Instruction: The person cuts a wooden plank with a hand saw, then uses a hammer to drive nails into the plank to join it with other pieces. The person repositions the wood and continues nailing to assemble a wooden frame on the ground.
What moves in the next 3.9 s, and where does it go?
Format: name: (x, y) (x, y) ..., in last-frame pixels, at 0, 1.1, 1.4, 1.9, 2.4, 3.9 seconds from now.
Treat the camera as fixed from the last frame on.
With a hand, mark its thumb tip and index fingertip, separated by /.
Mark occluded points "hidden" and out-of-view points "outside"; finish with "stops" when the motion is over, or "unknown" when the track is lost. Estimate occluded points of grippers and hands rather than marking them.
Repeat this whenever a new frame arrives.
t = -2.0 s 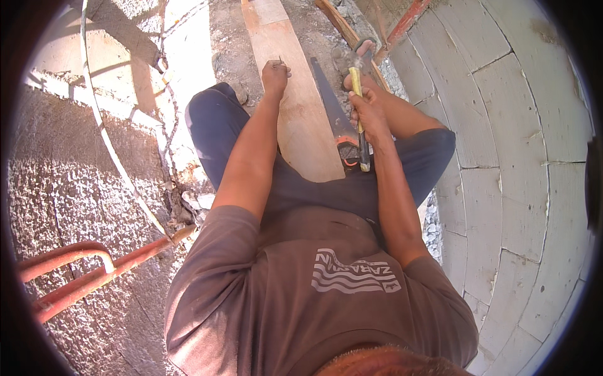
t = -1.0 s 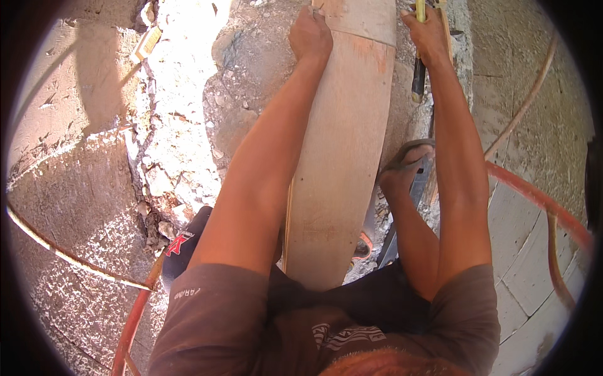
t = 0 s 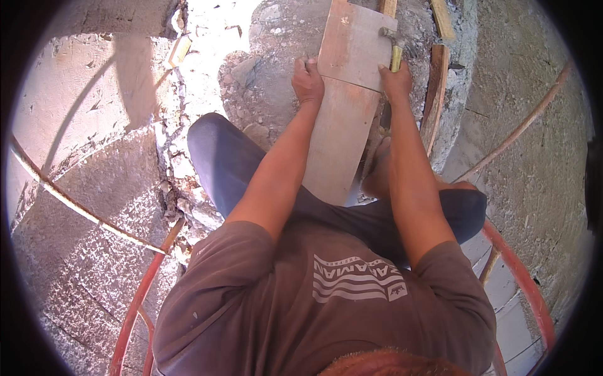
claw hammer with yellow and black handle: (396, 61) (385, 41) (386, 44) (406, 57) (409, 63) (381, 62)
left hand: (311, 60)/(306, 61) (247, 76)/(253, 75) outside (319, 58)/(313, 60) (339, 67)/(337, 66) (322, 46)/(317, 39)
right hand: (379, 68)/(393, 64) (370, 48)/(385, 44) (372, 51)/(387, 47) (392, 62)/(406, 55) (394, 68)/(407, 65) (367, 69)/(380, 66)

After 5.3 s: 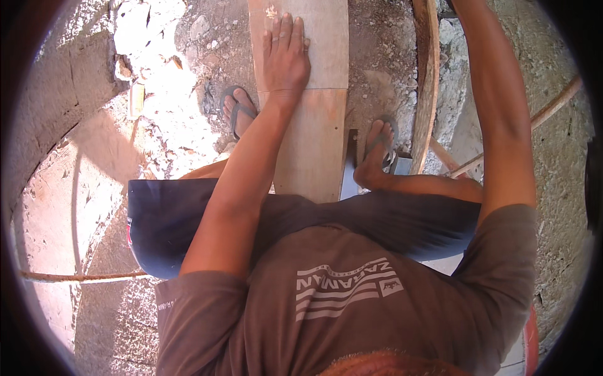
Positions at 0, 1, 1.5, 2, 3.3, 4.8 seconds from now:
claw hammer with yellow and black handle: hidden outside outside outside outside (287, 42)
small square plywood piece: (306, 42) (313, 21) (315, 20) (308, 16) (305, 18) (295, 34)
metal nail: hidden hidden hidden (215, 75) (236, 69) (266, 68)
left hand: (306, 38)/(300, 18) (321, 29)/(310, 10) (213, 28)/(221, 22) (231, 59)/(235, 52) (247, 54)/(244, 50) (272, 58)/(274, 53)
right hand: outside (332, 9)/(351, 4) (330, 5)/outside (321, 3)/outside (318, 6)/outside (292, 64)/(292, 27)

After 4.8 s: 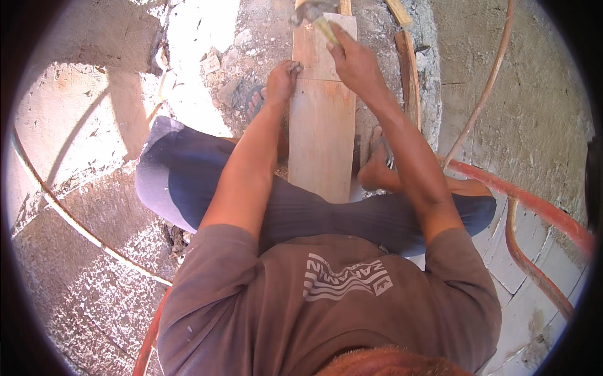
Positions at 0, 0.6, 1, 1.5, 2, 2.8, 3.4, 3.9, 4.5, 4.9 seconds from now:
claw hammer with yellow and black handle: (329, 34) (334, 68) (337, 68) (324, 65) (338, 69) hidden hidden (415, 9) (354, 83) (354, 92)
left hand: (299, 69)/(299, 67) (284, 63)/(285, 58) (301, 52)/(297, 50) (306, 56)/(302, 55) (306, 55)/(303, 52) (306, 54)/(303, 53) (306, 52)/(303, 53) (306, 51)/(305, 52) (281, 40)/(281, 33) (277, 46)/(273, 38)
right hand: (331, 47)/(332, 27) (338, 76)/(339, 60) (340, 74)/(340, 57) (333, 57)/(332, 32) (344, 74)/(346, 61) outside outside (362, 39)/(369, 35) (351, 97)/(353, 101) (347, 101)/(347, 107)

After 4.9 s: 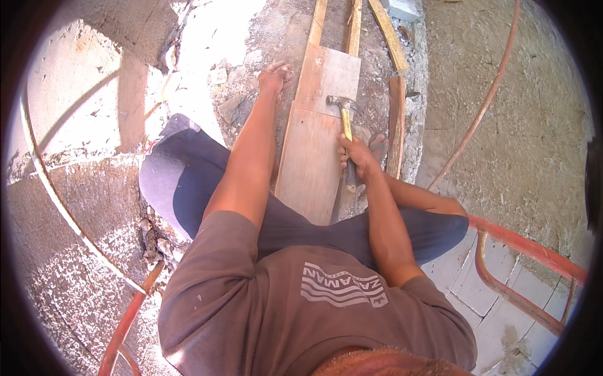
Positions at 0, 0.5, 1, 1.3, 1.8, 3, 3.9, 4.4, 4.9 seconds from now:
claw hammer with yellow and black handle: (347, 128) (358, 112) (342, 67) (343, 82) (339, 93) (351, 29) outside (371, 2) (347, 36)
metal nail: hidden hidden hidden hidden (306, 41) (312, 50) (312, 57) (312, 57) hidden
left hand: (283, 72)/(280, 64) (301, 68)/(301, 67) (308, 74)/(309, 71) (294, 63)/(292, 57) (313, 45)/(309, 40) (313, 51)/(306, 42) (300, 66)/(298, 73) stops
right hand: (339, 136)/(338, 141) (355, 123)/(355, 126) (344, 84)/(351, 76) (342, 96)/(349, 93) (334, 107)/(341, 101) (346, 42)/(350, 41) outside/(394, 0) (369, 20)/(369, 27) (350, 60)/(352, 68)

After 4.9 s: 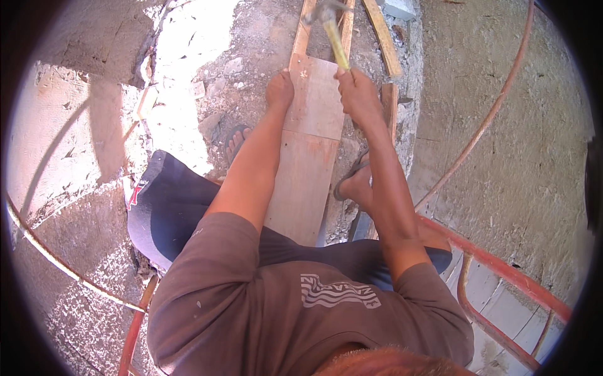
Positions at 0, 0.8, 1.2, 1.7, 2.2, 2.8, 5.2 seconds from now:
claw hammer with yellow and black handle: (337, 49) (331, 79) (326, 133) (319, 143) stops
left hand: (283, 71)/(282, 81) (278, 71)/(275, 83) (270, 65)/(262, 73) outside (228, 35)/(230, 29) (255, 40)/(256, 34) (226, 216)/(221, 216)
right hand: (340, 76)/(341, 83) (326, 92)/(334, 92) (317, 150)/(321, 149) (439, 253)/(443, 223) (323, 288)/(318, 293) (291, 285)/(305, 286) (369, 166)/(356, 162)

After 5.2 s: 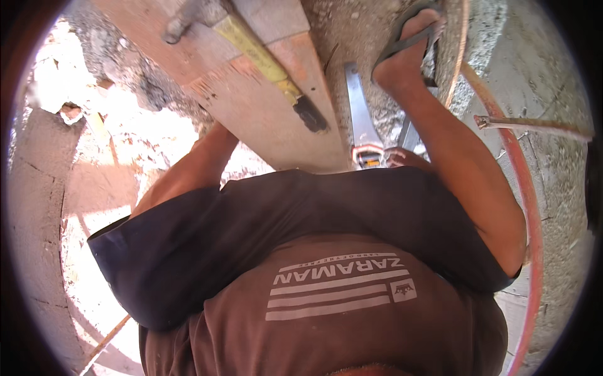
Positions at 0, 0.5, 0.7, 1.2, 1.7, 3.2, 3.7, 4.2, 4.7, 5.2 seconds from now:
small bunch of nails: hidden hidden (323, 188) hidden hidden (362, 313) (284, 9) (284, 33) (297, 33) (298, 28)
left hand: (237, 147)/(236, 139) (39, 89)/(45, 76) unknown
right hand: (422, 23)/(395, 9) (374, 186)/(369, 187) (342, 198)/(338, 199) (330, 177)/(327, 177) (330, 179)/(337, 182) (356, 314)/(353, 316) (287, 28)/outside (289, 46)/(289, 26) (303, 41)/(299, 30) (301, 35)/(318, 19)

